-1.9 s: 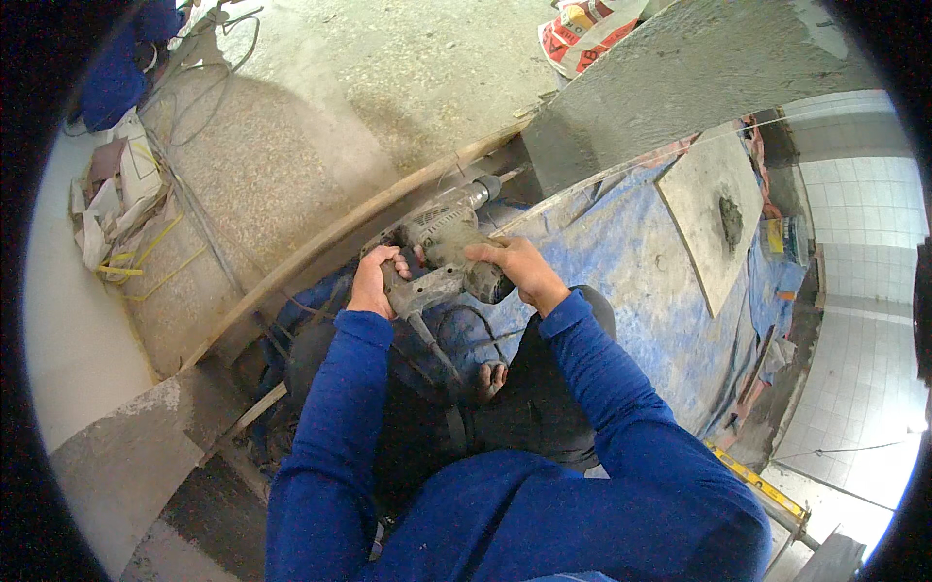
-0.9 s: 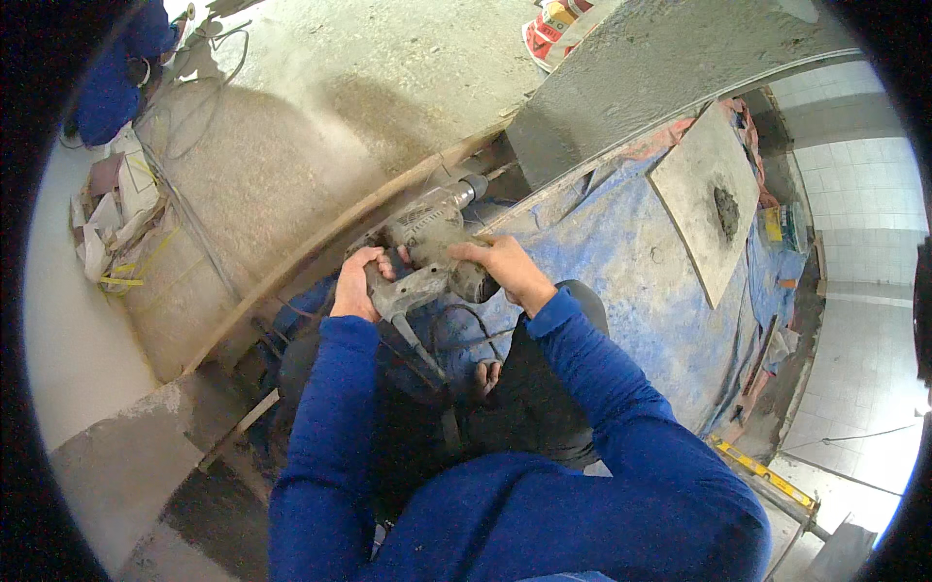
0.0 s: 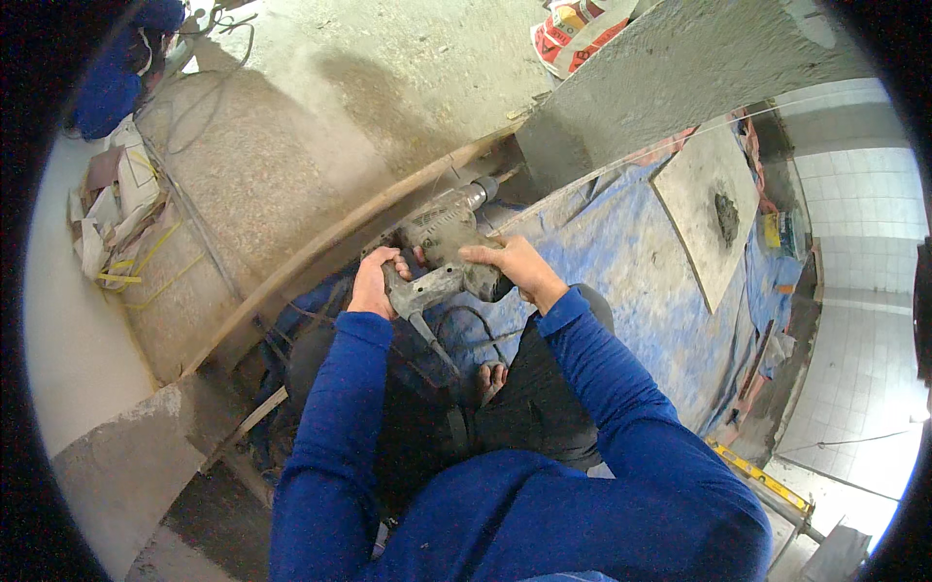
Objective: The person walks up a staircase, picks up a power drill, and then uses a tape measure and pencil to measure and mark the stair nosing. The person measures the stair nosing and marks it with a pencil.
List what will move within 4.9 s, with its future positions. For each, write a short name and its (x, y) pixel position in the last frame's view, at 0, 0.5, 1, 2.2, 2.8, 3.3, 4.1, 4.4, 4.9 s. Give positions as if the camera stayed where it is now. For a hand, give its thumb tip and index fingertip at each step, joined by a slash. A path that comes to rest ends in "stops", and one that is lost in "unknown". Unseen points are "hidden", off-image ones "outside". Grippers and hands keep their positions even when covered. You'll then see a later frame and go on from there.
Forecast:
grey corded hammer drill: (440, 243) (441, 242) (441, 243) (443, 240) (440, 242) (443, 238) (414, 255) (408, 266) (356, 335)
left hand: (394, 247)/(391, 252) (393, 248)/(390, 252) (395, 247)/(391, 250) (394, 242)/(392, 245) (388, 243)/(385, 248) (392, 243)/(390, 248) (365, 260)/(365, 262) (349, 274)/(352, 274) (279, 357)/(287, 350)
right hand: (466, 253)/(467, 247) (466, 255)/(466, 248) (467, 253)/(467, 249) (471, 248)/(471, 251) (465, 252)/(463, 247) (469, 248)/(469, 245) (447, 272)/(451, 263) (438, 292)/(453, 270) (394, 399)/(409, 335)

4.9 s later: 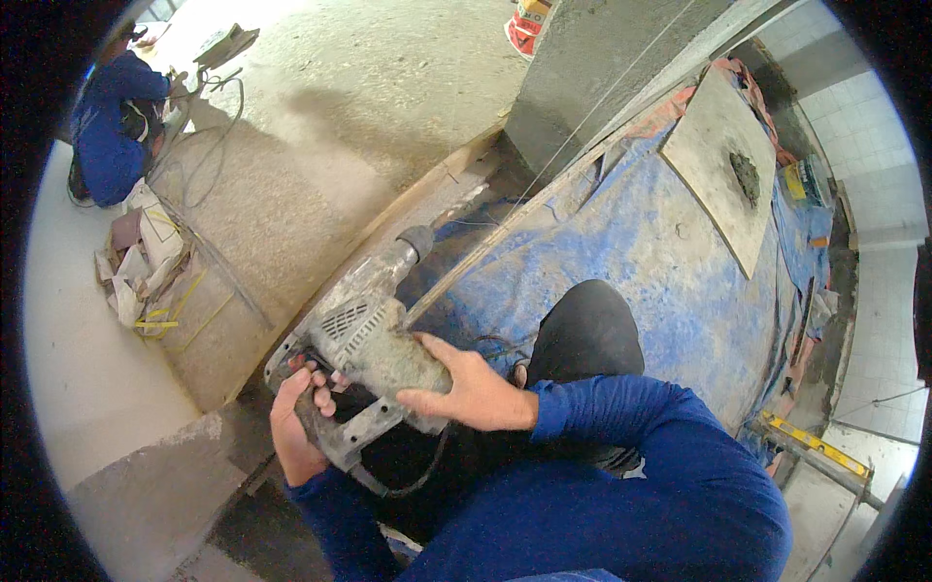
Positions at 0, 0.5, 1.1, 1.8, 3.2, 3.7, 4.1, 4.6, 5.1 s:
grey corded hammer drill: (361, 343) (361, 357) (549, 270) (585, 275) (593, 282) stops
yellow and black tape measure: hidden hidden (667, 447) (667, 447) (616, 372) (671, 398) (489, 268) (481, 272) (546, 281)
left hand: (297, 372)/(306, 366) (305, 378)/(319, 375) (531, 266)/(540, 271) (595, 326)/(562, 313) (448, 257)/(448, 246) (456, 265)/(461, 251) (471, 264)/(478, 254) (473, 253)/(488, 246) (427, 233)/(444, 233)
right hand: (404, 400)/(419, 339) (409, 446)/(431, 377) (599, 253)/(597, 266) (621, 302)/(630, 294) (602, 382)/(611, 368) (661, 376)/(651, 374) (476, 287)/(493, 246) (470, 290)/(485, 235) (550, 299)/(544, 251)

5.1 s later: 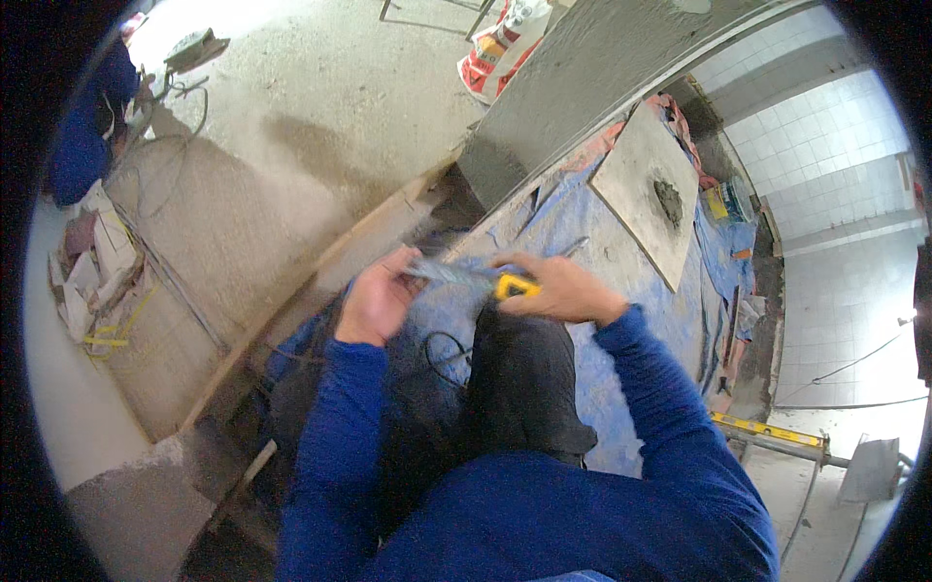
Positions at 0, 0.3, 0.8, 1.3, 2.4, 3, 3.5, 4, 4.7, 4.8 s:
yellow and black tape measure: (514, 287) (724, 257) (629, 140) (573, 118) (549, 103) stops
left hand: (397, 251)/(411, 252) (425, 260)/(438, 268) (419, 255)/(427, 255) (425, 246)/(431, 248) (423, 248)/(427, 246) (371, 236)/(364, 233) (366, 237)/(357, 233) (373, 239)/(361, 232) stops
right hand: (513, 306)/(503, 266) (721, 273)/(712, 241) (632, 161)/(622, 140) (578, 131)/(574, 117) (554, 107)/(556, 94) stops

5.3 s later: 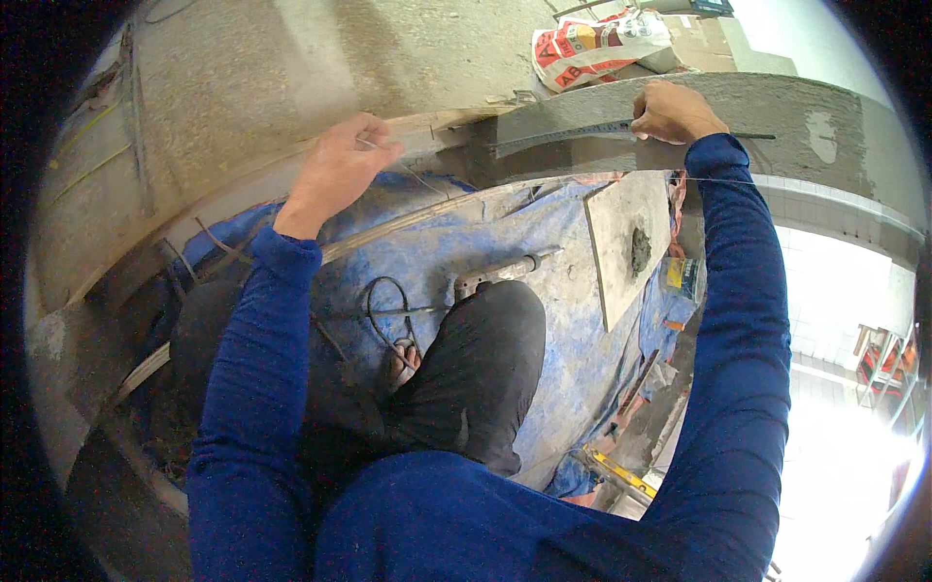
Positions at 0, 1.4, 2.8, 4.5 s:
yellow and black tape measure: (647, 122) (677, 136) (697, 148) (720, 159)
left hand: (396, 149)/(383, 135) (525, 137)/(521, 137) (536, 173)/(533, 171) (425, 176)/(428, 174)
right hand: (643, 130)/(649, 125) (678, 150)/(675, 137) (692, 157)/(690, 142) (714, 174)/(725, 166)

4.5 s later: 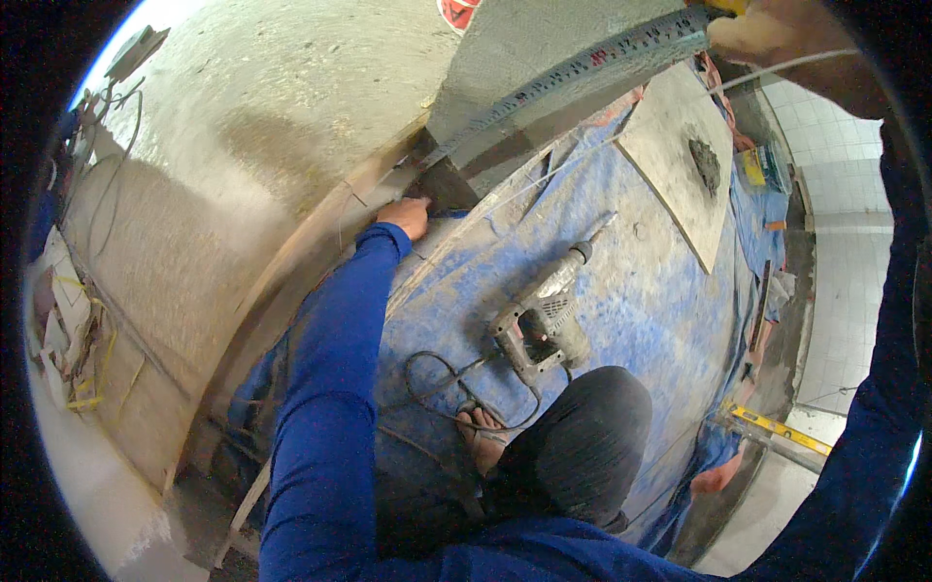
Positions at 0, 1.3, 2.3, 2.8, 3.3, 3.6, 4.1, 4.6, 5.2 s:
yellow and black tape measure: (725, 9) (703, 27) (703, 1) outside outside outside outside outside outside
left hand: (416, 220)/(422, 212) (441, 193)/(439, 185) (471, 175)/(485, 181) (476, 174)/(495, 183) (367, 204)/(400, 195) (355, 221)/(390, 211) (354, 223)/(390, 212) (349, 226)/(385, 212) (364, 215)/(397, 205)
right hand: (735, 45)/(742, 18) (718, 53)/(712, 27) (705, 21)/outside (700, 12)/outside outside outside outside outside outside

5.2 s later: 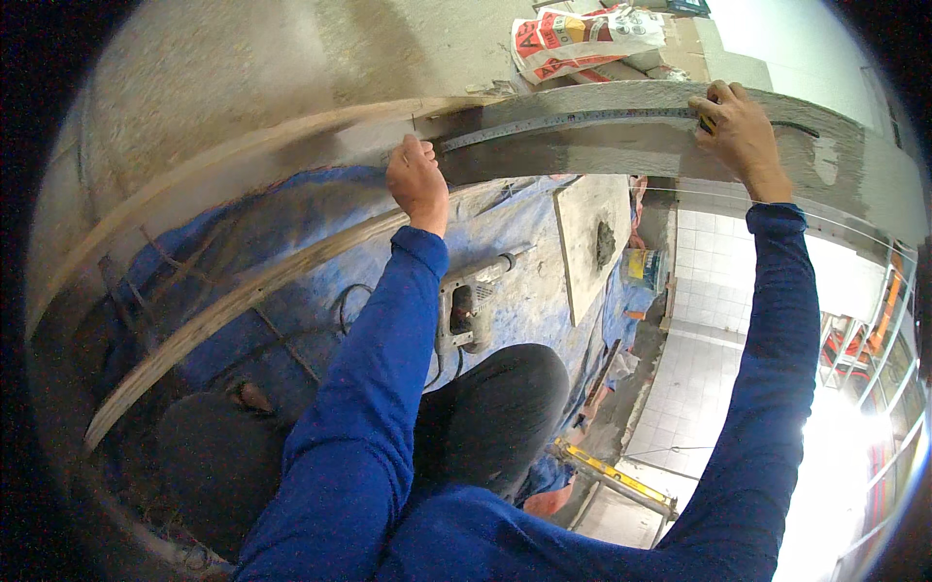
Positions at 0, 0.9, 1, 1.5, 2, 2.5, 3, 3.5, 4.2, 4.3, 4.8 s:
wooden pencil: hidden hidden hidden hidden hidden (784, 301) outside (449, 12) stops
left hand: (407, 135)/(429, 146) (447, 151)/(449, 157) (453, 147)/(456, 154) (653, 217)/(649, 191) (771, 485)/(807, 460) (712, 277)/(725, 283) (470, 58)/(463, 53) (460, 64)/(459, 61) (462, 53)/(458, 49) stops

